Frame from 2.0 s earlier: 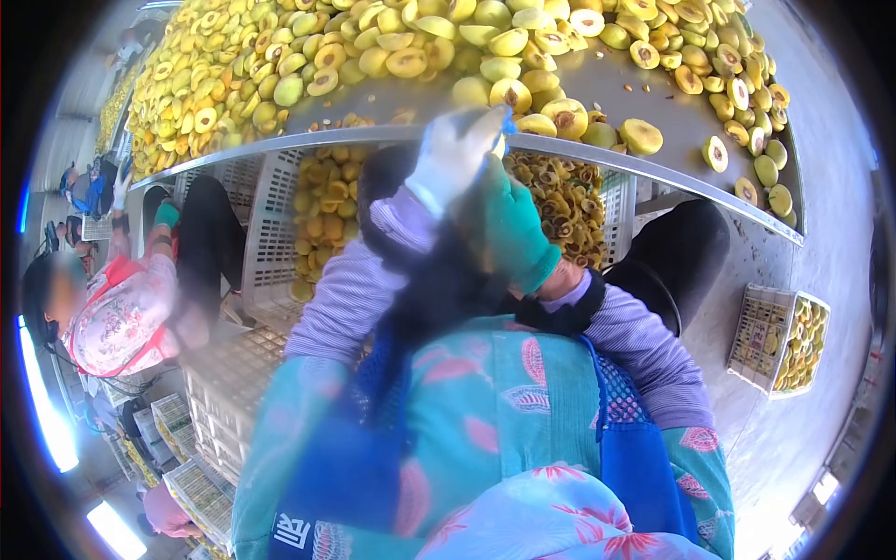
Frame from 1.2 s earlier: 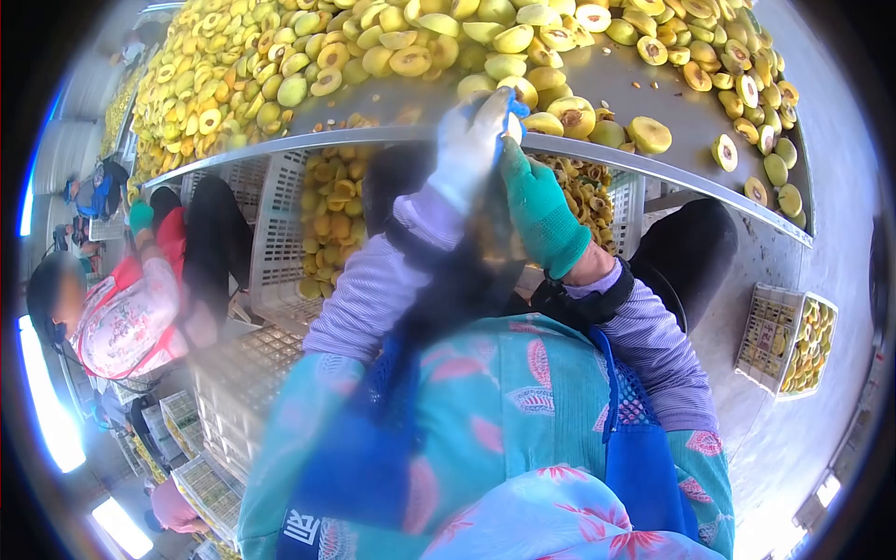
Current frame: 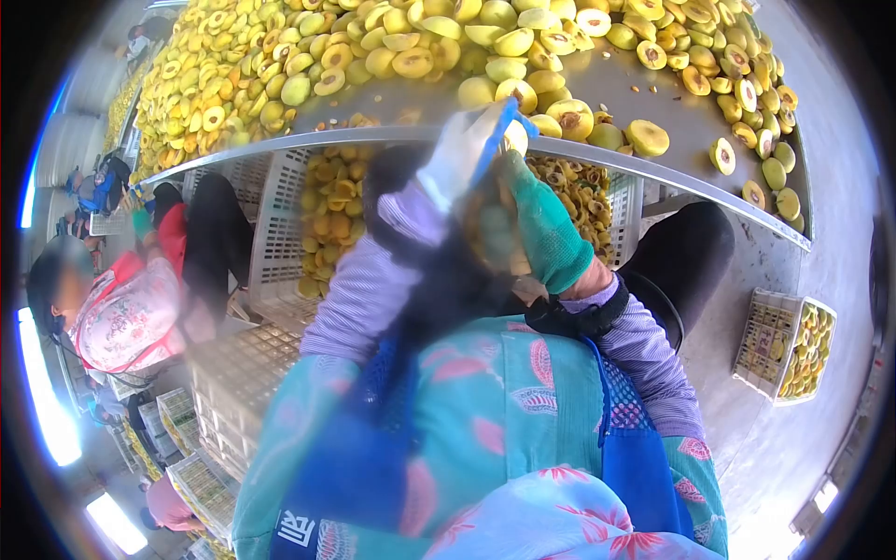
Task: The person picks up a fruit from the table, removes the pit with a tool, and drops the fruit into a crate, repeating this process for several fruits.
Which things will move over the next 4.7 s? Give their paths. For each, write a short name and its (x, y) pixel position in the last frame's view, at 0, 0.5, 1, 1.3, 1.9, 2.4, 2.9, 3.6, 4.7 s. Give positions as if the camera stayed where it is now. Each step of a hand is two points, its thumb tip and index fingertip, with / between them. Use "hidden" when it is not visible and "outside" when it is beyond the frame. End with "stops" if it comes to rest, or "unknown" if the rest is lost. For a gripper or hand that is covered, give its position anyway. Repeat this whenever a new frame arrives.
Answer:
wooden-handled pitting tool: (510, 196) (523, 217) (496, 224) (493, 228) (483, 209) (543, 175) (499, 158) (486, 185) (482, 209)
yellow peach half: (512, 137) (519, 152) (497, 151) (506, 157) (399, 155) hidden hidden hidden hidden
yellow peach half: (476, 92) (476, 92) (476, 92) (476, 92) (476, 92) (466, 81) (488, 119) (499, 128) (458, 138)
left hand: (520, 136)/(528, 115) (533, 163)/(538, 134) (508, 151)/(519, 137) (509, 138)/(521, 144) (392, 131)/(413, 133) (467, 87)/(473, 74) (497, 122)/(492, 83) (501, 124)/(496, 96) (453, 120)/(466, 110)
right hand: (515, 152)/(484, 176) (526, 167)/(510, 190) (492, 164)/(478, 207) (491, 168)/(472, 202) (477, 156)/(464, 199) (534, 158)/(521, 156) (493, 152)/(489, 144) (490, 149)/(470, 179) (478, 155)/(479, 205)

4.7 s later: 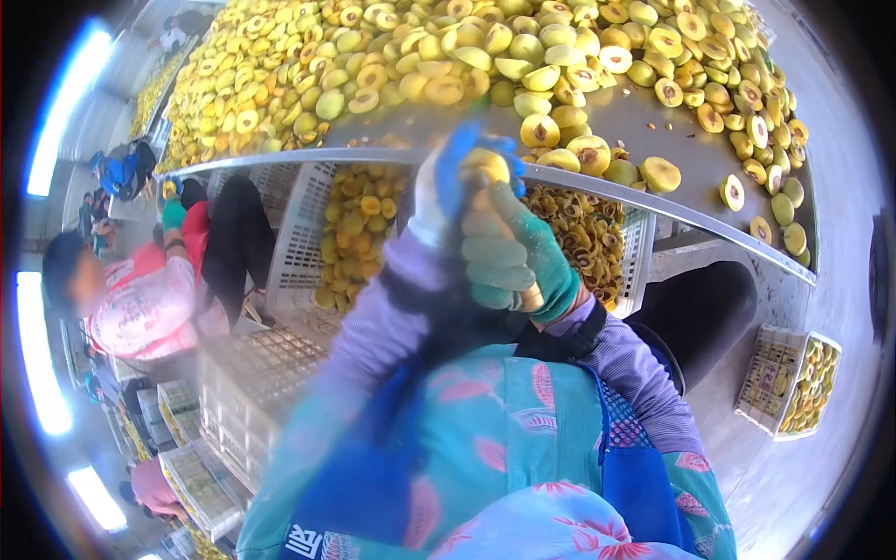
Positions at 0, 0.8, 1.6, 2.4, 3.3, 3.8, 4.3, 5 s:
wooden-handled pitting tool: (504, 235) (561, 195) (507, 228) (515, 233) (525, 245) (508, 229) (536, 246) (553, 133)
yellow peach half: (540, 132) (513, 125) (520, 170) (529, 176) (517, 182) (490, 166) hidden hidden
yellow peach half: (444, 91) (444, 91) (444, 91) (444, 91) (444, 91) (444, 91) (444, 91) (493, 115)
left hand: (483, 152)/(495, 143) (524, 127)/(516, 103) (513, 143)/(519, 140) (533, 169)/(531, 148) (518, 164)/(537, 172) (484, 139)/(510, 156) (382, 157)/(373, 159) (504, 120)/(507, 112)
right hand: (503, 185)/(501, 231) (550, 197)/(546, 186) (500, 217)/(504, 185) (516, 217)/(519, 194) (530, 195)/(517, 232) (507, 182)/(494, 206) (534, 211)/(518, 228) (522, 156)/(522, 139)

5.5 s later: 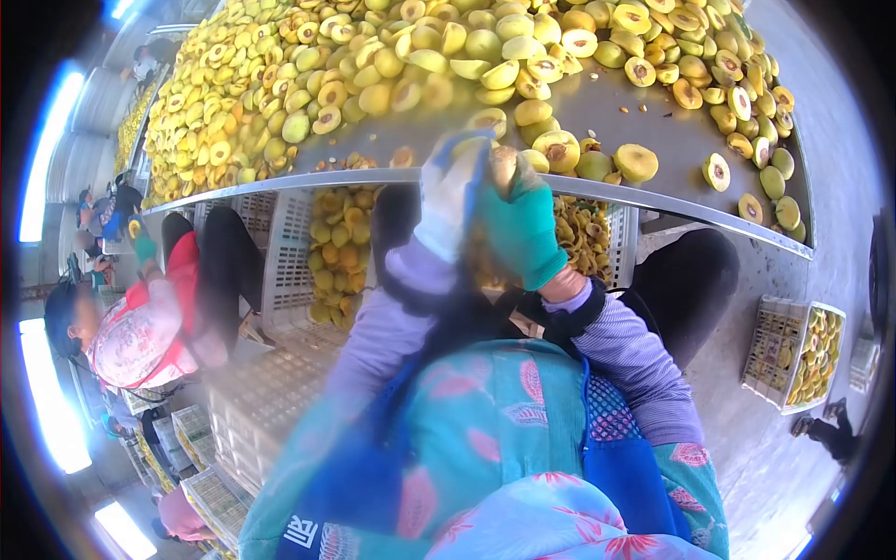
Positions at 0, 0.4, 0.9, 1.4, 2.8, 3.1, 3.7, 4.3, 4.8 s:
wooden-handled pitting tool: (503, 171) (491, 193) (477, 230) (477, 256) (528, 170) (519, 179) (497, 198) (485, 231) (484, 232)
yellow peach half: (473, 154) (476, 163) (481, 172) (493, 184) hidden hidden hidden hidden hidden
yellow peach half: (487, 123) (487, 123) (487, 123) (487, 123) (487, 156) (501, 160) (491, 171) stops
left hand: (491, 172)/(488, 145) (483, 176)/(479, 147) (484, 173)/(480, 143) (495, 179)/(500, 159) (485, 159)/(492, 129) (497, 162)/(500, 139) (481, 146)/(492, 152) (490, 144)/(493, 145) (495, 173)/(490, 141)
right hand: (479, 180)/(478, 169) (486, 216)/(490, 186) (470, 204)/(463, 217) (487, 195)/(459, 224) (496, 178)/(508, 170) (486, 193)/(496, 181) (483, 223)/(485, 198) (468, 239)/(478, 204) (465, 218)/(476, 192)

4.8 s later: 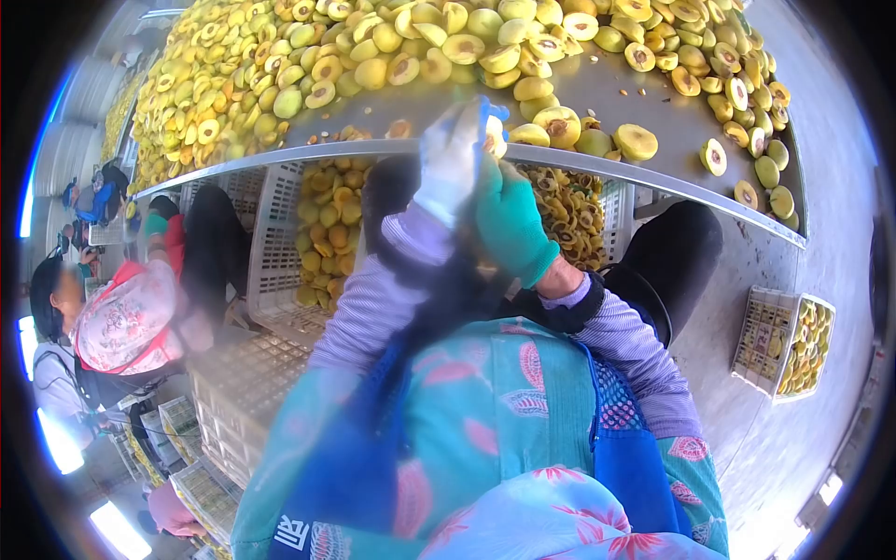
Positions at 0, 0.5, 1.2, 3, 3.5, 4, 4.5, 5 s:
wooden-handled pitting tool: (484, 203) (492, 211) outside (472, 147) (457, 162) (453, 216) (490, 237) (450, 173)
yellow peach half: hidden hidden hidden (399, 101) (447, 134) (460, 149) hidden hidden
yellow peach half: hidden hidden hidden (371, 89) (371, 89) (371, 89) (374, 42) (427, 151)
left hand: (499, 142)/(494, 110) (486, 110)/(506, 127) outside (408, 106)/(410, 84) (453, 130)/(449, 115) (440, 123)/(459, 118) (384, 84)/(376, 61) (437, 151)/(435, 125)
right hand: (466, 188)/(477, 162) (483, 158)/(472, 196) outside (464, 167)/(465, 146) (464, 207)/(456, 165) (465, 170)/(441, 214) (491, 195)/(469, 221) (450, 191)/(445, 167)

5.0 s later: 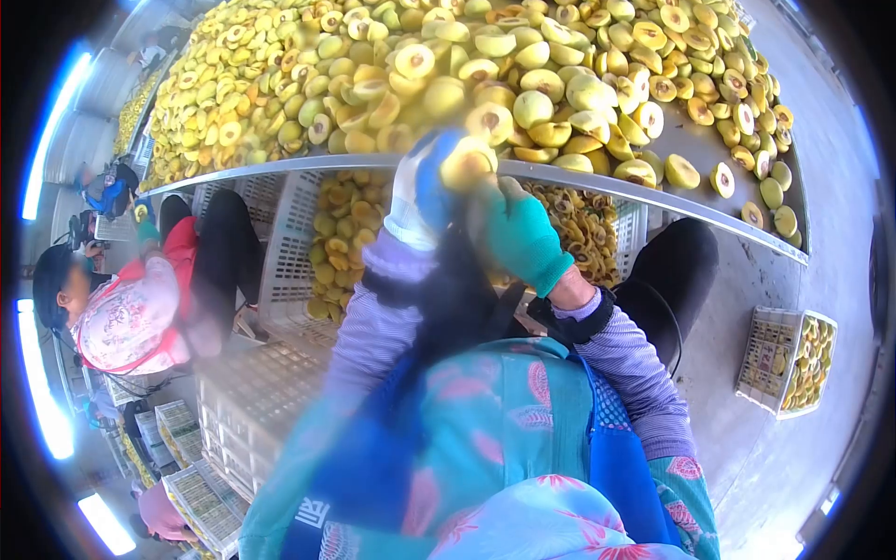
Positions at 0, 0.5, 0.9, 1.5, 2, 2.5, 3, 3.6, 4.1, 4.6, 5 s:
wooden-handled pitting tool: (484, 189) (482, 215) (524, 252) (517, 177) (500, 195) (505, 211) (526, 228) (563, 267) (544, 234) (487, 189) (481, 217)
yellow peach half: (468, 165) (487, 176) hidden hidden hidden hidden hidden hidden hidden hidden hidden
yellow peach half: (490, 123) (490, 123) (490, 123) (488, 153) (501, 166) (508, 180) (524, 174) (404, 179) hidden hidden hidden
yellow peach half: hidden hidden hidden hidden hidden hidden hidden hidden hidden (470, 156) (488, 175)
left hand: (478, 166)/(476, 141) (489, 163)/(490, 153) (407, 162)/(391, 145) (495, 152)/(498, 130) (494, 154)/(508, 140) (505, 147)/(518, 160) (528, 144)/(531, 150) (413, 158)/(410, 157) (463, 95)/(450, 76) (484, 165)/(474, 131) (483, 160)/(487, 138)
right hand: (484, 207)/(480, 183) (472, 223)/(472, 225) (527, 212)/(514, 235) (511, 185)/(511, 181) (501, 204)/(503, 198) (488, 222)/(511, 196) (536, 182)/(509, 221) (571, 218)/(561, 252) (533, 196)/(518, 200) (484, 194)/(480, 180) (471, 225)/(466, 216)

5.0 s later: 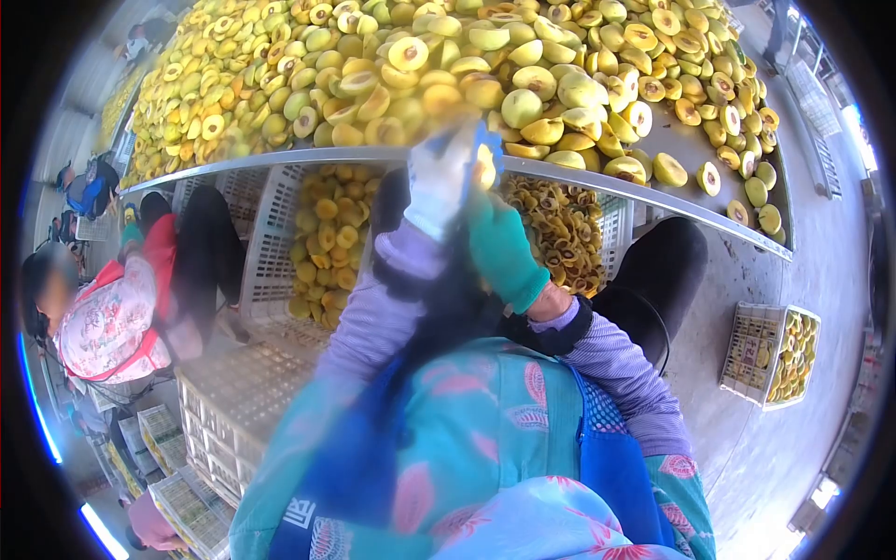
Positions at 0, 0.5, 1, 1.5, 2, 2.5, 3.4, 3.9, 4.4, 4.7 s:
wooden-handled pitting tool: (476, 210) (529, 239) (467, 187) (468, 190) (464, 187) (462, 238) (468, 145) (465, 161) (473, 200) (488, 226)
yellow peach half: (483, 168) (370, 193) hidden hidden hidden hidden hidden hidden hidden hidden
yellow peach half: hidden hidden hidden hidden hidden hidden (436, 128) (467, 139) (482, 159) (436, 174)
left hand: (479, 153)/(482, 131) (372, 147)/(361, 146) (360, 112)/(355, 95) (466, 168)/(459, 136) (460, 145)/(464, 139) (429, 154)/(441, 157) (451, 128)/(435, 104) (472, 128)/(468, 112) (481, 148)/(480, 123) (420, 155)/(419, 141)
right hand: (466, 218)/(460, 210) (526, 201)/(515, 230) (468, 193)/(458, 199) (464, 201)/(463, 199) (456, 211)/(456, 214) (467, 190)/(461, 234) (455, 166)/(464, 153) (456, 178)/(458, 174) (468, 203)/(456, 201) (506, 179)/(501, 220)

